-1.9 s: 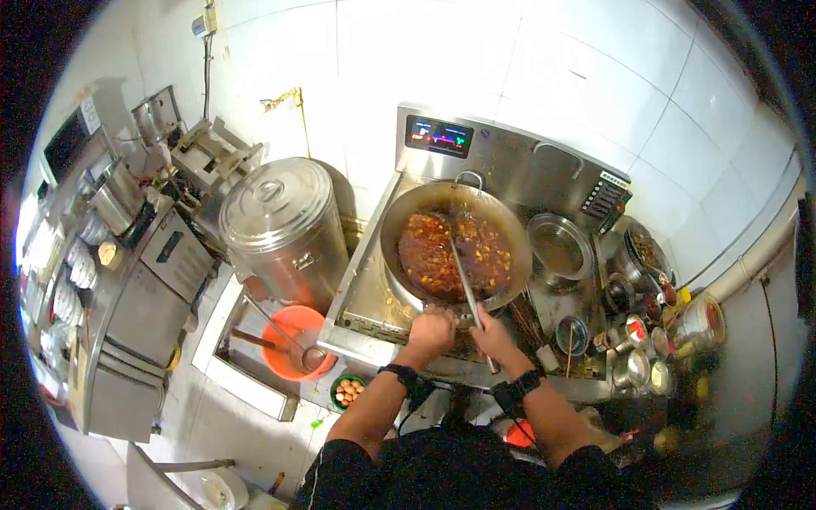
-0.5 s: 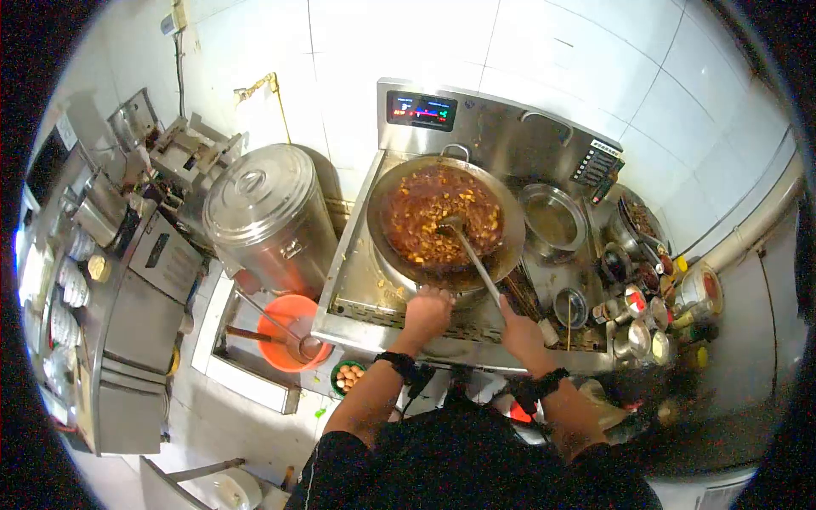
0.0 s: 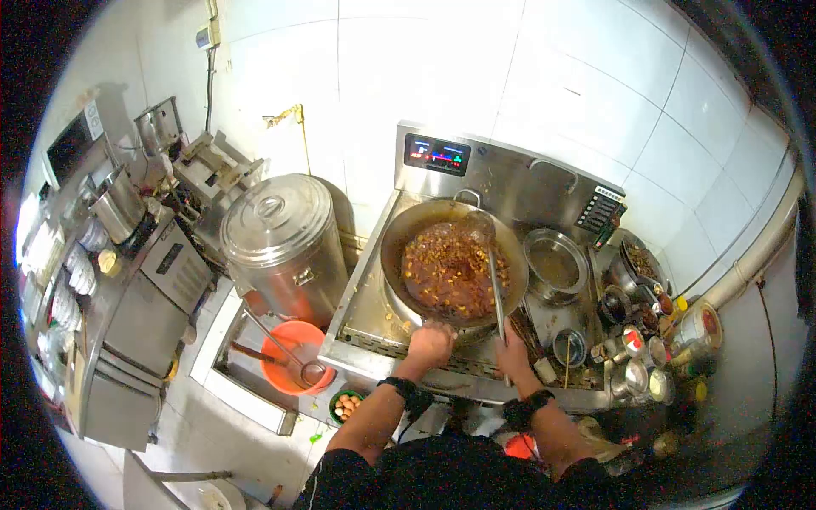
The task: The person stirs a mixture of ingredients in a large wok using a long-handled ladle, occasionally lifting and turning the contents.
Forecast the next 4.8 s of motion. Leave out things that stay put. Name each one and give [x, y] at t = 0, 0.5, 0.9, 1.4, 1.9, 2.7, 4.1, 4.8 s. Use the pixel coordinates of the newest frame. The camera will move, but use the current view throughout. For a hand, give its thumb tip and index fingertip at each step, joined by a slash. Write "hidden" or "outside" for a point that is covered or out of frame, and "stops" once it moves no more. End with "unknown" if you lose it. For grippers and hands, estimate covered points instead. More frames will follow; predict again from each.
long-handled metal ladle: [495, 278] [469, 296] [509, 327] [516, 331] [470, 297] [499, 329] [503, 321] [462, 297]
right hand: [496, 337]/[507, 313] [481, 351]/[487, 323] [546, 399]/[544, 367] [572, 388]/[561, 359] [481, 354]/[488, 328] [534, 381]/[531, 350] [549, 375]/[539, 344] [475, 352]/[479, 325]

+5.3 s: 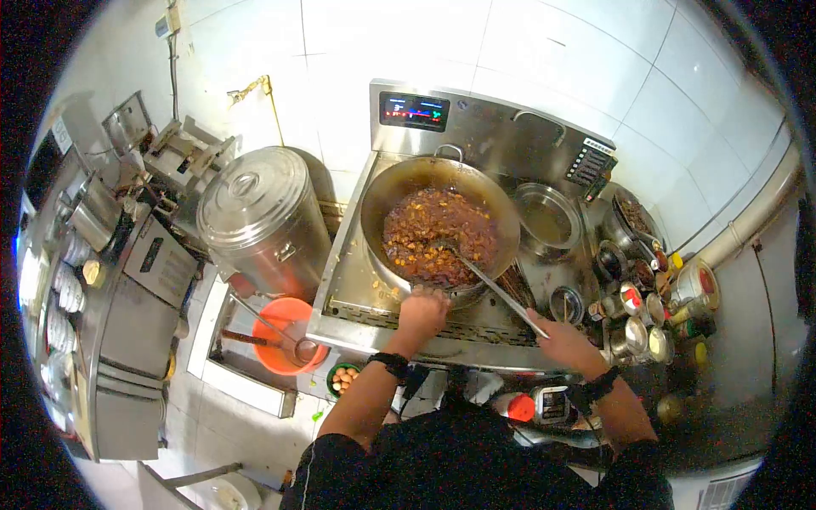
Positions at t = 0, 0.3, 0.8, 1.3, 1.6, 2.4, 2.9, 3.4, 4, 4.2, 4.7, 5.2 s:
long-handled metal ladle: [491, 284] [498, 266] [455, 263] [524, 278] [540, 286] [467, 249] [472, 227] [487, 289] [538, 296] [499, 288] [454, 254] [469, 286]
right hand: [537, 339]/[531, 306] [543, 320]/[533, 293] [468, 318]/[469, 289] [586, 352]/[575, 315] [616, 339]/[591, 308] [482, 314]/[489, 287] [480, 275]/[487, 254] [521, 353]/[522, 319] [609, 351]/[593, 321] [551, 348]/[543, 317] [469, 310]/[475, 280] [509, 343]/[504, 309]

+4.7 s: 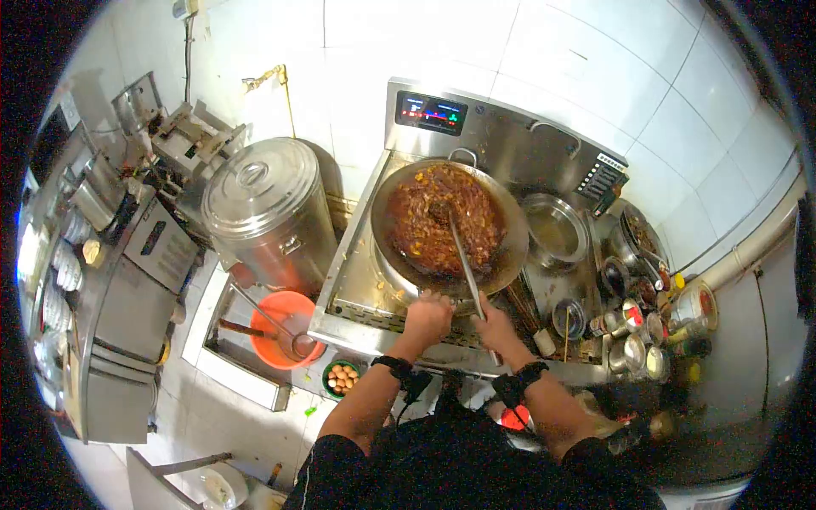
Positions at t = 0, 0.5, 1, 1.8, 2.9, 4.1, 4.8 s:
long-handled metal ladle: [464, 261] [478, 295] [497, 275] [480, 300] [465, 279] [476, 270] [490, 240]
right hand: [475, 318]/[483, 289] [514, 354]/[511, 320] [532, 337]/[524, 306] [514, 361]/[509, 327] [483, 338]/[488, 303] [500, 337]/[501, 306] [487, 293]/[499, 268]

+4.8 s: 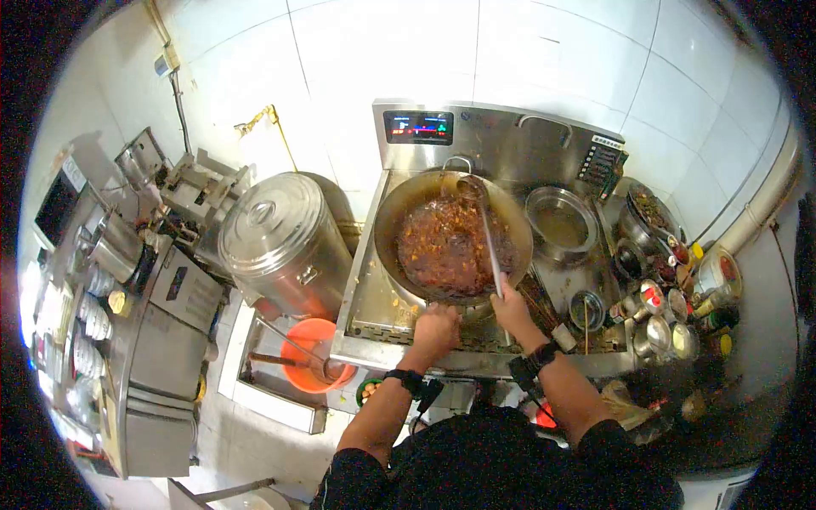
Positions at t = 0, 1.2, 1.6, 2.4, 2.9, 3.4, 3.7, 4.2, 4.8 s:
long-handled metal ladle: [490, 245] [540, 305] [485, 276] [478, 251] [481, 298] [566, 314] [508, 304] [483, 267] [478, 256]
right hand: [494, 297]/[502, 271] [604, 362]/[588, 329] [517, 340]/[513, 310] [483, 296]/[491, 273] [521, 365]/[516, 331] [625, 369]/[609, 336] [559, 359]/[549, 329] [508, 334]/[510, 308] [483, 300]/[490, 280]

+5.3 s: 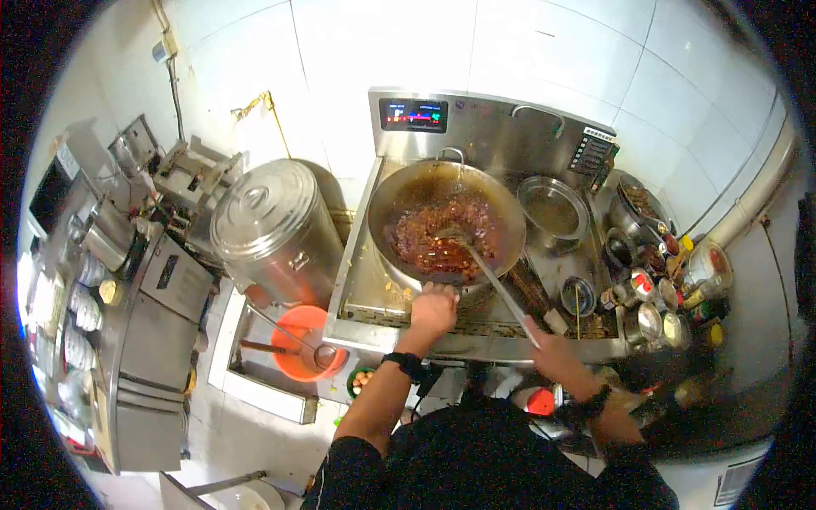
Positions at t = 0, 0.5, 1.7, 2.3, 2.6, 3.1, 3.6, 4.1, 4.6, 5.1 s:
long-handled metal ladle: [492, 279] [552, 283] [466, 273] [489, 252] [457, 253] [484, 285] [489, 255] [456, 264] [501, 282] [472, 250]
right hand: [533, 348]/[529, 318] [615, 340]/[601, 305] [495, 328]/[495, 298] [525, 311]/[520, 281] [473, 304]/[473, 278] [525, 338]/[519, 307] [527, 314]/[520, 285] [475, 313]/[474, 289] [548, 333]/[541, 301] [496, 304]/[495, 276]

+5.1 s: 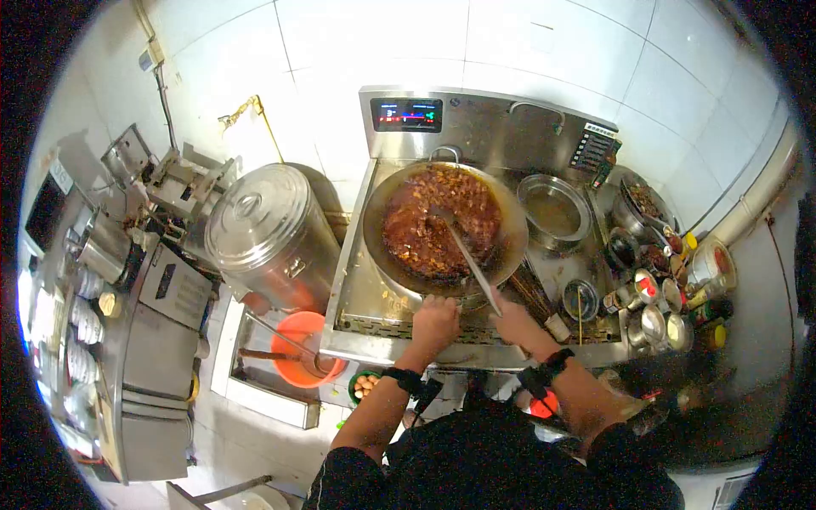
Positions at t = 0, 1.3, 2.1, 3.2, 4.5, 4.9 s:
long-handled metal ladle: [469, 259] [483, 275] [530, 300] [477, 225] [538, 301] [479, 279]
right hand: [496, 314]/[495, 285] [509, 333]/[510, 300] [598, 360]/[583, 325] [490, 279]/[498, 252] [615, 360]/[597, 325] [519, 338]/[515, 309]

